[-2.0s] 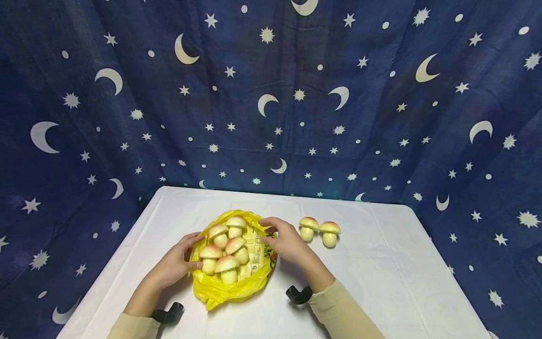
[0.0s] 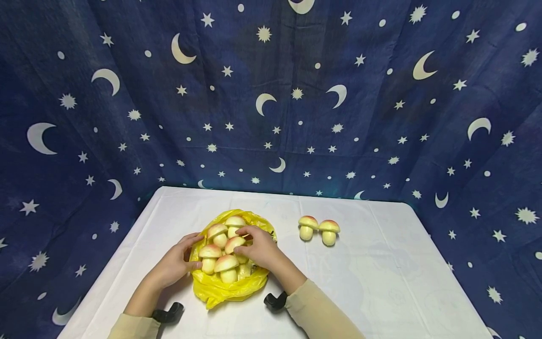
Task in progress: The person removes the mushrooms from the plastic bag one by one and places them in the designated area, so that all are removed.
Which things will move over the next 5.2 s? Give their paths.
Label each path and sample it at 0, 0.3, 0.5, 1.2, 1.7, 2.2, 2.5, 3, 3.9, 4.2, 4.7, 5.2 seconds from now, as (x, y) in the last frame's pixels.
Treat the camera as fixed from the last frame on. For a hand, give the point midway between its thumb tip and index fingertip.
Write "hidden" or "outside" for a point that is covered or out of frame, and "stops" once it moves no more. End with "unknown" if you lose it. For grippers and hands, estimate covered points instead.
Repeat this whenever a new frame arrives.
toy mushroom with red-tipped cap: (236, 248) (236, 247) (237, 247) (241, 248) (246, 245) (249, 240) (253, 239) (262, 236) (280, 231) (287, 229) (297, 226) (309, 223)
right hand: (235, 242) (234, 244) (235, 245) (239, 244) (244, 242) (248, 237) (253, 234) (262, 231) (281, 226) (288, 224) (299, 222) (312, 219)

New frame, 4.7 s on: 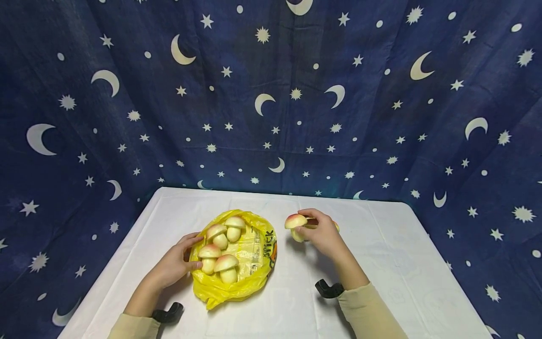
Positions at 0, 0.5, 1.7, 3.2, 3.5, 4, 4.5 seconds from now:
toy mushroom with red-tipped cap: (296, 226) (308, 223) (334, 228) (353, 237) stops
right hand: (298, 222) (311, 219) (338, 223) (357, 232) stops

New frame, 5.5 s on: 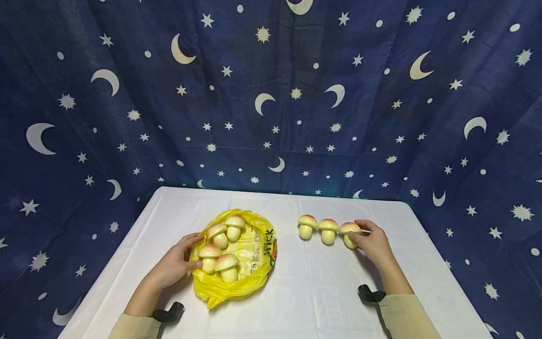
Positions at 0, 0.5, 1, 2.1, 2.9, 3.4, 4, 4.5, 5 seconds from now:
right hand: (355, 229) (362, 227) (366, 226) (341, 222) (315, 218) (295, 222) (275, 231) (260, 239) (247, 245)

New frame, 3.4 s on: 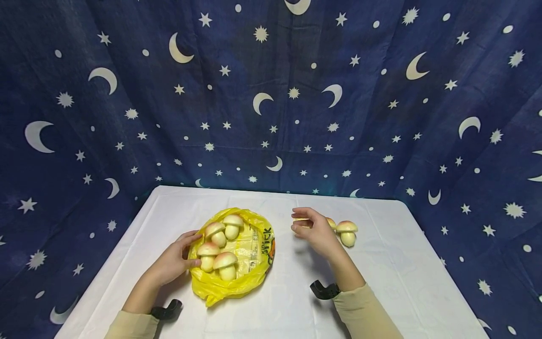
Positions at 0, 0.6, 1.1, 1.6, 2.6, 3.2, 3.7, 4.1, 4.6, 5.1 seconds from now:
toy mushroom with red-tipped cap: (225, 265) (225, 265) (225, 265) (225, 265) (225, 265) (224, 266) (223, 267) (225, 265) (230, 259) (236, 254)
right hand: (293, 220) (273, 230) (258, 237) (245, 243) (228, 256) (223, 263) (222, 265) (225, 261) (230, 254) (237, 249)

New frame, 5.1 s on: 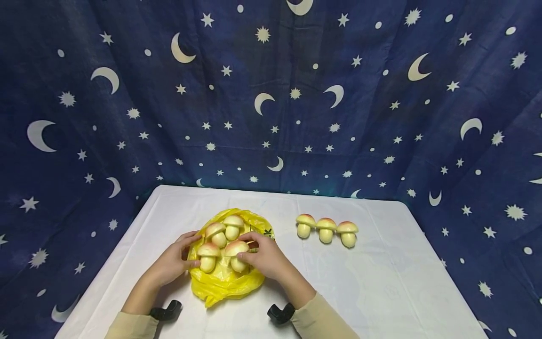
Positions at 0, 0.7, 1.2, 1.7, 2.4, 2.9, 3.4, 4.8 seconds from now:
toy mushroom with red-tipped cap: (237, 254) (256, 248) (269, 242) (278, 240) (285, 241) (287, 243) stops
right hand: (238, 249) (257, 242) (271, 237) (281, 235) (288, 237) (289, 238) (291, 238) (294, 237)

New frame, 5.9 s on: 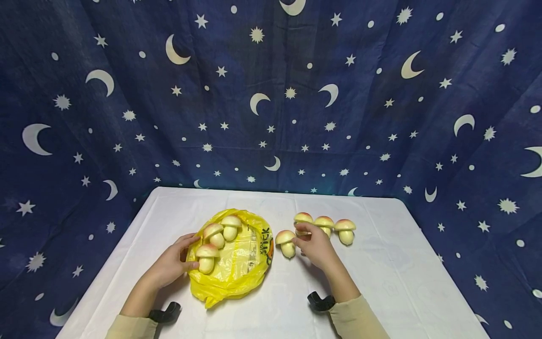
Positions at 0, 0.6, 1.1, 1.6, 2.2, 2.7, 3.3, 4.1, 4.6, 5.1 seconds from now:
right hand: (295, 234) (295, 231) (291, 231) (283, 231) (268, 234) (257, 236) (249, 229) (240, 223) (238, 222) (235, 220)

